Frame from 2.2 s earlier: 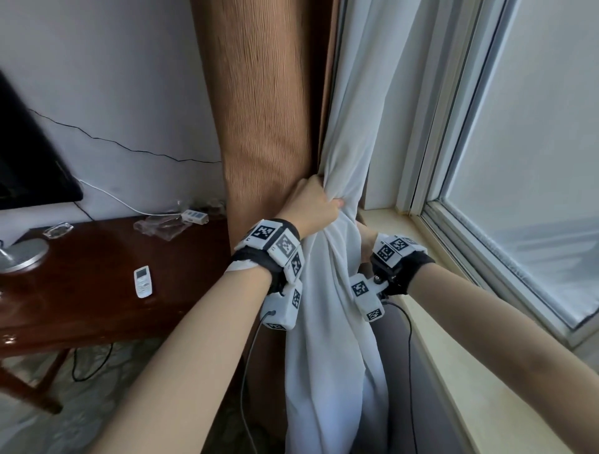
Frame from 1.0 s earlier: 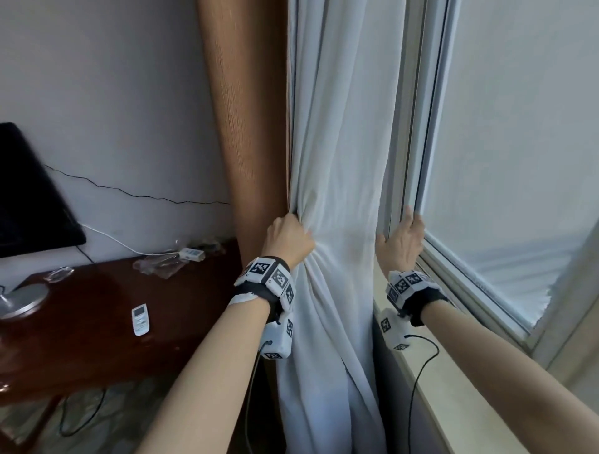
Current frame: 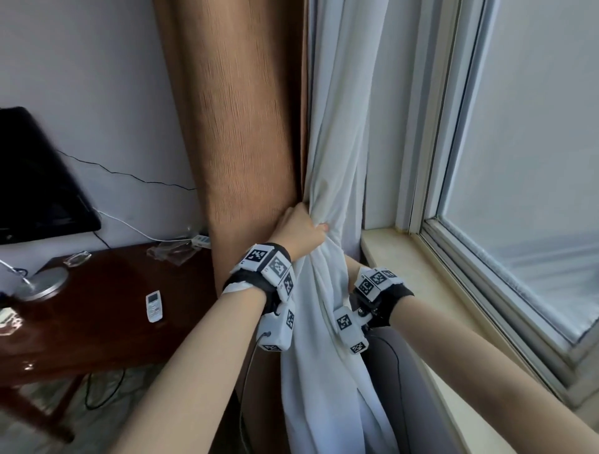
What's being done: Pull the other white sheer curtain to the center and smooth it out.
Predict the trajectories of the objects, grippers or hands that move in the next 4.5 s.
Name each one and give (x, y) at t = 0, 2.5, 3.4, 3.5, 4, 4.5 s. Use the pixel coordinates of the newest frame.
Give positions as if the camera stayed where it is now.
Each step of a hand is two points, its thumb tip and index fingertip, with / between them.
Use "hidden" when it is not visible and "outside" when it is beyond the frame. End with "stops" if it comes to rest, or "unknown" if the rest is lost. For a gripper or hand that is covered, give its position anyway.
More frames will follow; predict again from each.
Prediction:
white sheer curtain: (330, 220) (336, 219) (346, 223) (350, 221) (351, 217) (344, 223)
left hand: (328, 222)/(309, 207) (336, 220)/(311, 203) (314, 224)/(305, 218) (316, 225)/(308, 220) (339, 214)/(321, 214) (320, 227)/(303, 218)
right hand: (349, 248)/(362, 247) (335, 254)/(326, 250) (370, 253)/(379, 279) (376, 256)/(386, 283) (326, 291)/(329, 300) (337, 286)/(329, 287)

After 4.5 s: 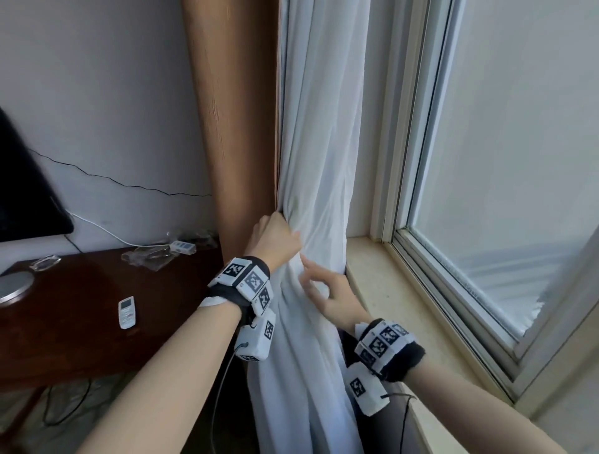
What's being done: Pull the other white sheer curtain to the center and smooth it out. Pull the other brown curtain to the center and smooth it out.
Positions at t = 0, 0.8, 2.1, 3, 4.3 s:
white sheer curtain: (316, 229) (302, 235) (318, 218) (301, 220) (307, 198)
brown curtain: (243, 187) (243, 187) (243, 187) (229, 181) (259, 188)
left hand: (294, 232)/(279, 224) (295, 228)/(278, 221) (335, 230)/(296, 228) (273, 235)/(269, 230) (306, 232)/(291, 224)
right hand: (309, 288)/(301, 289) (298, 253)/(295, 259) (298, 292)/(288, 275) (333, 253)/(333, 257) (332, 325)/(329, 289)

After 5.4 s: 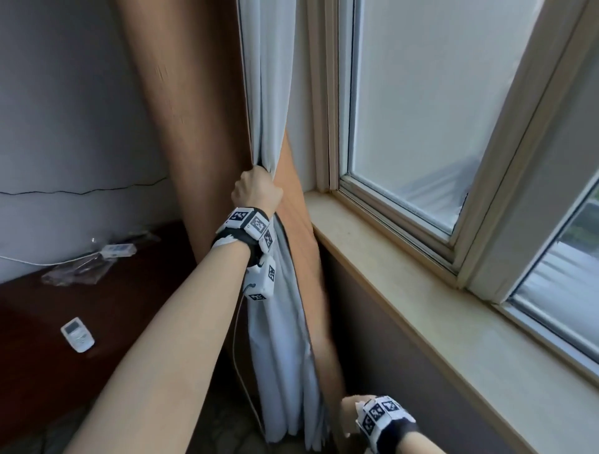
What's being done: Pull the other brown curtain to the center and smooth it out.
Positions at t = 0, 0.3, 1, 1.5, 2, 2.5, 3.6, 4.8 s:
white sheer curtain: (278, 253) (278, 245) (287, 239) (307, 209) (303, 202) (316, 207) (314, 202) (330, 197)
brown curtain: (213, 183) (213, 167) (223, 143) (240, 155) (248, 155) (253, 176) (253, 160) (257, 137)
left hand: (266, 185)/(263, 181) (271, 186)/(268, 187) (301, 182)/(284, 191) (279, 266)/(272, 245) (247, 238)/(269, 225) (279, 249)/(281, 243) (285, 266)/(278, 259) (252, 197)/(208, 180)
right hand: (338, 418)/(339, 410) (333, 311)/(318, 303) (276, 159)/(277, 164) (294, 157)/(292, 163) (302, 150)/(301, 152) (307, 156)/(300, 157) (302, 155)/(299, 150) (320, 156)/(313, 160)

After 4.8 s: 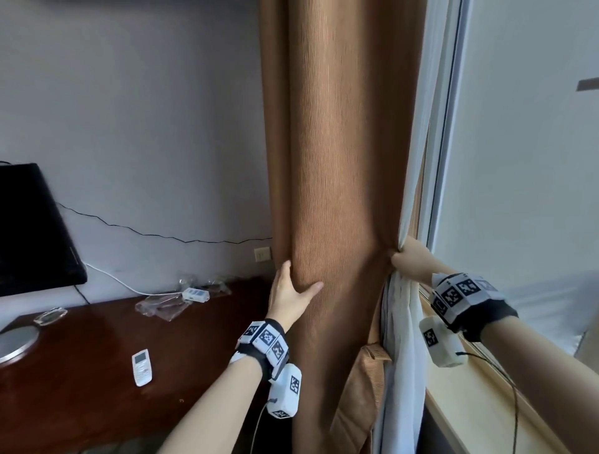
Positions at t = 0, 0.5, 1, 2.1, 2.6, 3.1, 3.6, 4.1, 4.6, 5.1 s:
white sheer curtain: (401, 300) (412, 304) (423, 312) (433, 325) (424, 324) (418, 327) (433, 331) (438, 330) (446, 325) (431, 337)
brown curtain: (337, 229) (340, 225) (340, 224) (356, 234) (353, 242) (345, 241) (354, 243) (362, 242) (367, 235) (355, 234)
left hand: (322, 282)/(286, 258) (326, 285)/(323, 290) (394, 317)/(397, 309) (303, 251)/(284, 233) (301, 264)/(291, 277) (370, 309)/(368, 301) (418, 319)/(418, 316) (336, 270)/(332, 254) (320, 261)/(319, 267) (349, 294)/(342, 293)
right hand: (395, 256)/(387, 258) (401, 261)/(400, 266) (409, 267)/(400, 267) (414, 261)/(405, 251) (409, 261)/(400, 250) (407, 271)/(395, 258) (397, 238)/(418, 245) (423, 271)/(419, 260) (427, 266)/(427, 262) (418, 272)/(412, 252)

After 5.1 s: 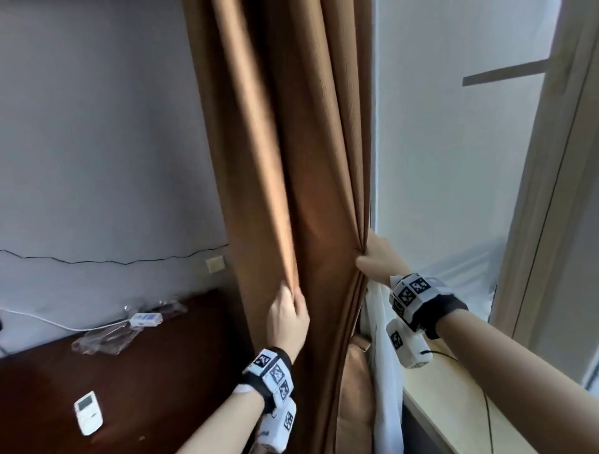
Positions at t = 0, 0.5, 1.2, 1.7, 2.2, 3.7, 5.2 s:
brown curtain: (299, 229) (304, 220) (300, 212) (304, 206) (303, 217) (306, 234) (312, 230)
left hand: (301, 288)/(295, 288) (356, 288)/(361, 275) (353, 293)/(358, 289) (245, 224)/(208, 216) (265, 241)/(253, 249) (252, 255)/(243, 254) (271, 261)/(266, 251)
right hand: (360, 257)/(354, 240) (362, 258)/(360, 241) (345, 256)/(352, 241) (363, 258)/(356, 249) (363, 256)/(355, 241) (359, 257)/(354, 251) (353, 262)/(361, 261)

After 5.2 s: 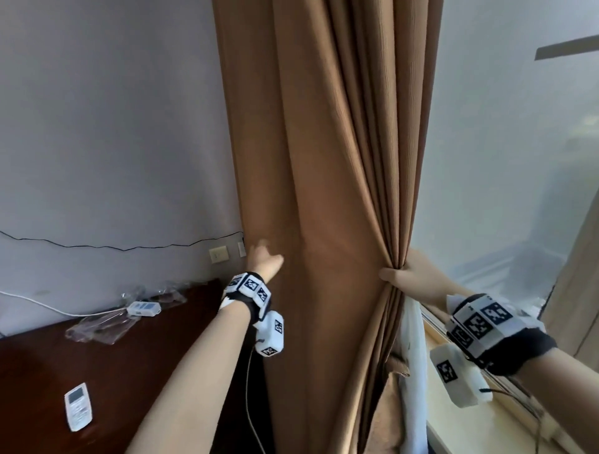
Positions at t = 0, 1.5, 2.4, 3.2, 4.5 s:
white sheer curtain: (413, 332) (409, 338) (416, 337) (397, 336) (409, 331)
brown curtain: (328, 229) (331, 242) (326, 244) (323, 240) (322, 247)
left hand: (278, 260)/(273, 249) (381, 299)/(379, 288) (265, 259)/(235, 241) (360, 285)/(349, 289) (260, 261)/(252, 259)
right hand: (378, 273)/(385, 270) (364, 245)/(374, 237) (383, 274)/(379, 268) (361, 274)/(361, 256) (374, 271)/(377, 264)

